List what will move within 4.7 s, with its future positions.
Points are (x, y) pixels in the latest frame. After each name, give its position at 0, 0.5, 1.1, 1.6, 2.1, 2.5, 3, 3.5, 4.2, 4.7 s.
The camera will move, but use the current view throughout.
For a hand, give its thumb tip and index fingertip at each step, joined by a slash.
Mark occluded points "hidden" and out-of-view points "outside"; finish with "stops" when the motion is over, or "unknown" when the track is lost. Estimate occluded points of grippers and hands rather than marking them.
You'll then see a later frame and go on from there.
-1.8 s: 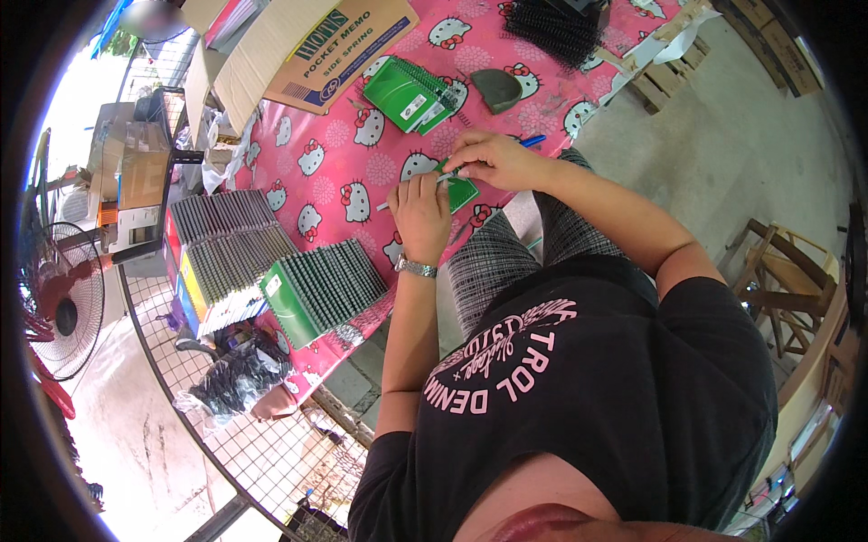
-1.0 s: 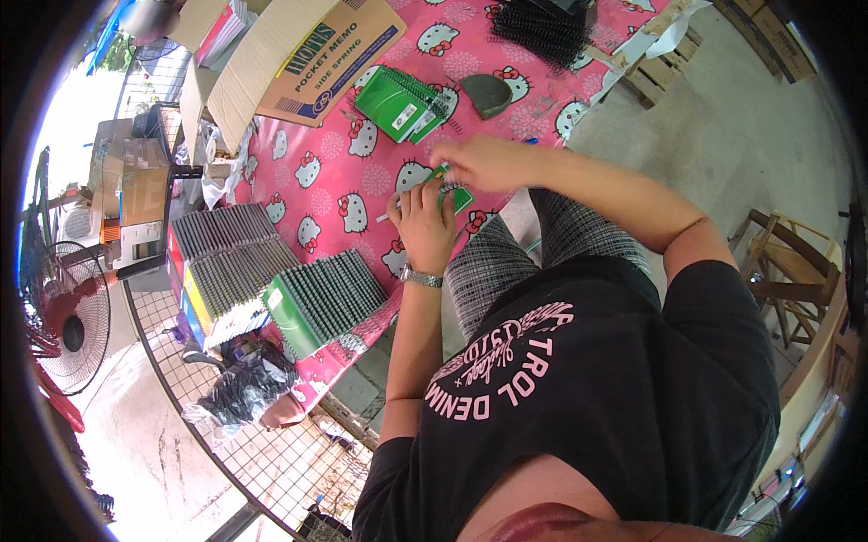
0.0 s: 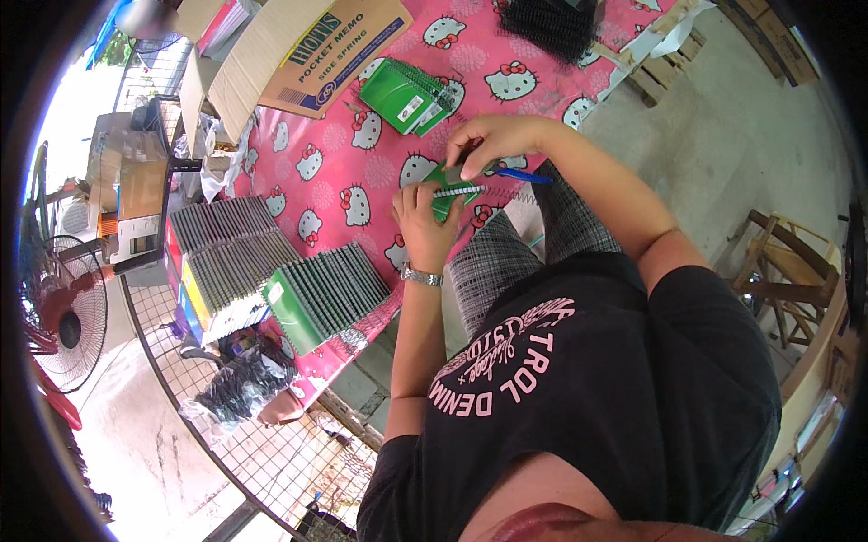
blue-handled cutting pliers: (517, 173) (517, 173) (517, 173) (502, 177) (413, 219) (475, 179) (507, 171) stops
dark green rubber pad: (460, 169) (446, 175) (447, 108) (495, 82) stops
green pocket notebook: (442, 194) (438, 187) (441, 185) (434, 180) (432, 169) (393, 128) (397, 90) stops
green pocket notebook: (456, 201) (456, 201) (456, 201) (456, 201) (456, 201) (456, 201) (456, 201) (442, 191) (422, 190) (422, 189)
black spiral coil: hidden hidden hidden hidden hidden hidden hidden (487, 72) (456, 159) (458, 168)
left hand: (459, 198)/(436, 186) (435, 198)/(416, 187) (426, 195)/(415, 187) (403, 203)/(399, 196) (406, 207)/(399, 195) (376, 163)/(374, 166) (412, 137)/(399, 138) (446, 215)/(445, 199) (437, 186)/(429, 176) (441, 183)/(433, 172)
right hand: (472, 185)/(459, 182) (450, 183)/(434, 180) (453, 131)/(450, 105) (505, 193)/(494, 160) (434, 229)/(422, 202) (478, 195)/(472, 172) (542, 42)/(540, 35) (493, 89)/(482, 75) (470, 164)/(459, 159) (468, 168)/(458, 161)

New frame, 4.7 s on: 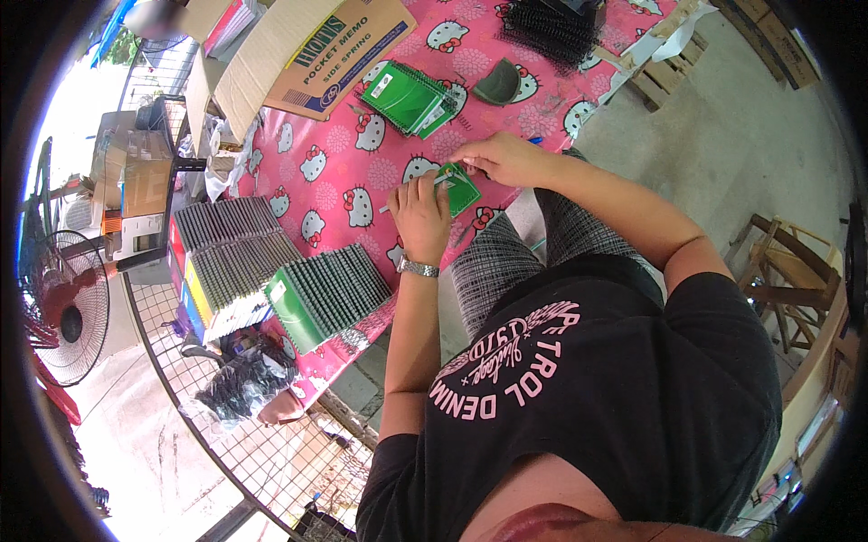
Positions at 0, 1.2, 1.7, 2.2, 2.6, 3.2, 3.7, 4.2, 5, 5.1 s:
blue-handled cutting pliers: (534, 141) (534, 141) (534, 141) (534, 141) (534, 141) (466, 219) (441, 228) (518, 161) stops
dark green rubber pad: (496, 83) (459, 171) (454, 180) (436, 175) (492, 86) (507, 86) stops
green pocket notebook: (423, 190) (440, 196) (439, 197) (439, 196) (439, 181) (433, 176) (431, 170) (389, 98) (389, 86) (389, 86)
green pocket notebook: (461, 194) (461, 194) (461, 194) (461, 194) (461, 194) (461, 194) (461, 194) (461, 194) (440, 190) (435, 185)
black spiral coil: (460, 171) (485, 195) (458, 194) (442, 195) (438, 179) (419, 169) (418, 170) hidden hidden hidden
black spiral coil: hidden hidden hidden hidden hidden hidden hidden hidden (535, 22) (513, 46)
left hand: (443, 185)/(434, 175) (461, 200)/(441, 188) (454, 201)/(434, 190) (434, 203)/(416, 192) (424, 194)/(413, 188) (407, 198)/(402, 191) (408, 208)/(402, 197) (364, 96)/(347, 76) (457, 210)/(454, 193) (452, 208)/(451, 190)
right hand: (469, 170)/(459, 163) (482, 175)/(456, 175) (477, 184)/(454, 181) (451, 193)/(425, 187) (487, 108)/(482, 78) (478, 226)/(460, 193) (437, 227)/(431, 217) (513, 105)/(513, 91) (545, 30)/(542, 23) (531, 55)/(519, 40)

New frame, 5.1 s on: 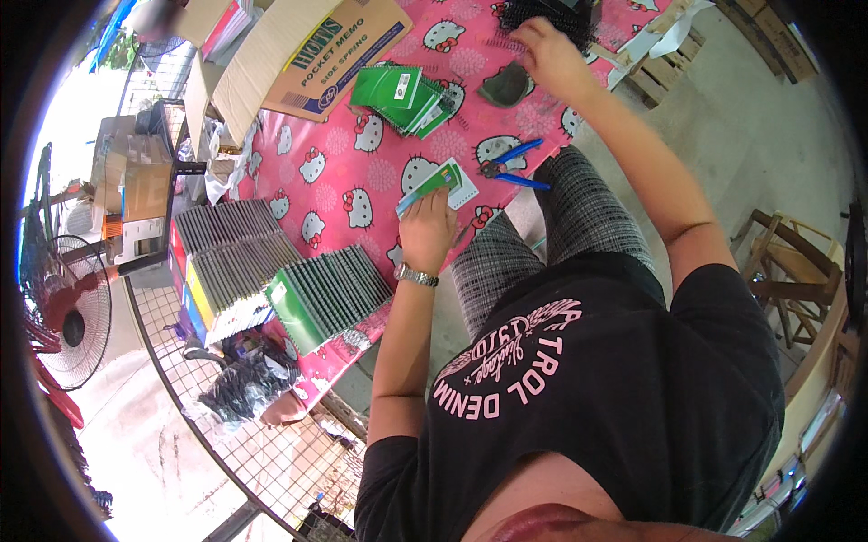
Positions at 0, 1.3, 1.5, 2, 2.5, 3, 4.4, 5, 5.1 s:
blue-handled cutting pliers: (509, 165) (509, 165) (509, 165) (509, 165) (509, 165) (509, 165) (476, 209) (439, 238) (431, 226)
dark green rubber pad: (505, 85) (505, 85) (505, 85) (505, 85) (458, 173) (454, 177) (504, 85) stops
green pocket notebook: (431, 187) (418, 201) (422, 198) (422, 199) (439, 197) (440, 196) (425, 180) (423, 175) (412, 171)
black spiral coil: (507, 45) (453, 180) (456, 180) (466, 187) (472, 194) (457, 193) (416, 170) (410, 175) (403, 170)
left hand: (450, 209)/(449, 191) (438, 193)/(432, 182) (443, 190)/(435, 177) (449, 195)/(440, 184) (460, 202)/(439, 190) (458, 200)/(436, 189) (407, 205)/(400, 198) (403, 210)/(399, 201) (397, 206)/(394, 200)
right hand: (525, 54)/(514, 39) (465, 180)/(453, 172) (466, 181)/(453, 168) (467, 129)/(468, 103) (478, 185)/(457, 179) (471, 184)/(446, 179) (488, 216)/(475, 183) (426, 232)/(423, 220) (434, 225)/(431, 214)

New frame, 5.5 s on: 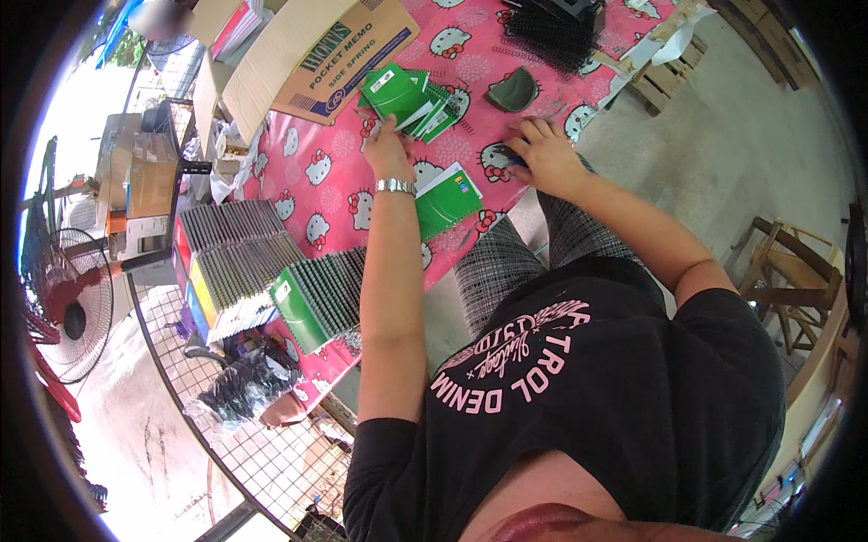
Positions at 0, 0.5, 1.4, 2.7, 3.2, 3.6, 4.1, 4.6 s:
blue-handled cutting pliers: (513, 154) (538, 142) stops
dark green rubber pad: (511, 91) (511, 91) (511, 91) (511, 91) (511, 91) (495, 116) (472, 175) (474, 162)
green pocket notebook: (446, 202) (456, 213) (458, 186) (445, 191) (446, 190) (444, 192) (452, 194) (451, 189)
black spiral coil: hidden hidden (520, 52) (489, 176) (491, 181) (497, 182) (497, 192) (472, 190)
left hand: (391, 118)/(390, 124) (471, 252)/(459, 228) (478, 195)/(463, 183) (468, 195)/(461, 182) (473, 193)/(464, 178) (476, 196)/(466, 183) (472, 204)/(454, 190) (470, 201)/(450, 186)
right hand: (514, 171)/(509, 144) (487, 240)/(455, 211) (529, 62)/(527, 50) (500, 178)/(474, 167) (491, 185)/(475, 163) (486, 163)/(483, 143) (488, 178)/(465, 174) (482, 175)/(462, 172)

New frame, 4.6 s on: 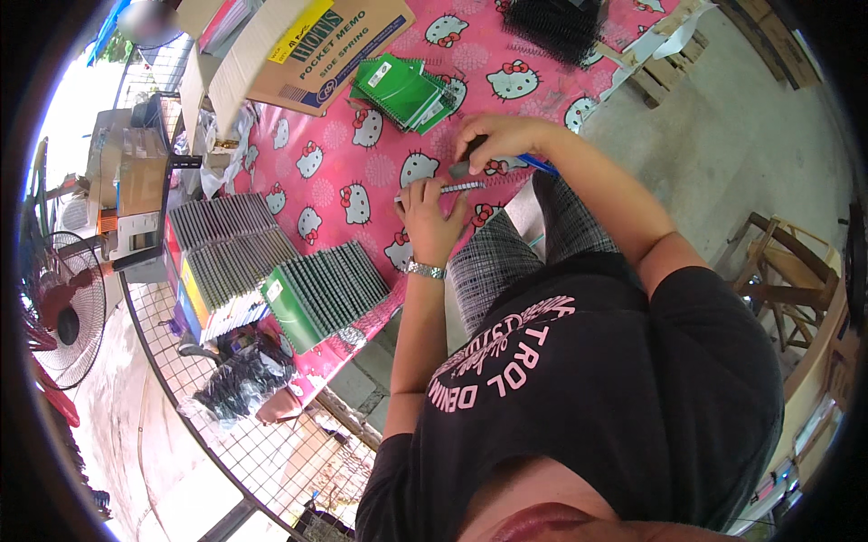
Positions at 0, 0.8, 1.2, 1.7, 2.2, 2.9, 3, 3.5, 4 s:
blue-handled cutting pliers: (532, 160) (532, 160) (511, 145) (440, 214) (459, 188) (545, 102) stops
dark green rubber pad: (465, 159) (445, 159) (516, 43) stops
green pocket notebook: (442, 191) (442, 185) (431, 163) (431, 160) (430, 164) (381, 83) (390, 77) hidden hidden
stack of green spiral notebooks: (407, 93) (407, 93) (407, 93) (407, 93) (407, 93) (408, 102) (412, 98) (424, 118) (505, 139)
black spiral coil: (464, 187) (439, 182) (417, 158) (418, 162) (418, 164) hidden hidden hidden hidden
left hand: (461, 198)/(440, 183) (427, 194)/(415, 186) (409, 195)/(404, 191) (411, 194)/(406, 188) (406, 197)/(400, 187) (388, 90)/(381, 92) (392, 86)/(391, 87) (409, 121)/(416, 114) (497, 182)/(493, 130)
right hand: (474, 171)/(453, 168) (450, 164)/(442, 157) (511, 142)/(508, 104) (448, 223)/(428, 192) (459, 198)/(447, 176) (399, 87)/(420, 77) (404, 81)/(421, 76) (425, 100)/(426, 99) (515, 184)/(557, 111)

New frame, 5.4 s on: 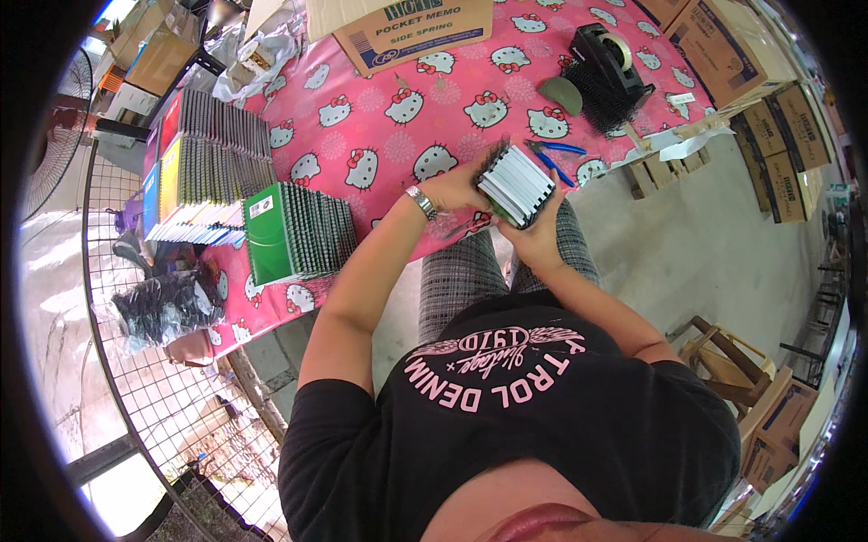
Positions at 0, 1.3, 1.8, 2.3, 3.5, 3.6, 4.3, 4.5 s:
blue-handled cutting pliers: (551, 154) (551, 154) (551, 154) (558, 149) (294, 242) (295, 238) (297, 237) (308, 223)
stack of green spiral notebooks: (515, 186) (235, 223) (249, 218) (245, 225) stops
left hand: (499, 213)/(510, 150) (216, 195)/(240, 197) (226, 216)/(242, 216) (188, 265)/(184, 257) (264, 281)/(271, 279) stops
right hand: (501, 219)/(557, 171) (237, 208)/(255, 199) (231, 223)/(289, 190) (547, 177)/(553, 147) (303, 238)/(272, 219) (306, 239)/(282, 215) (333, 231)/(307, 212) (326, 218)/(302, 203)

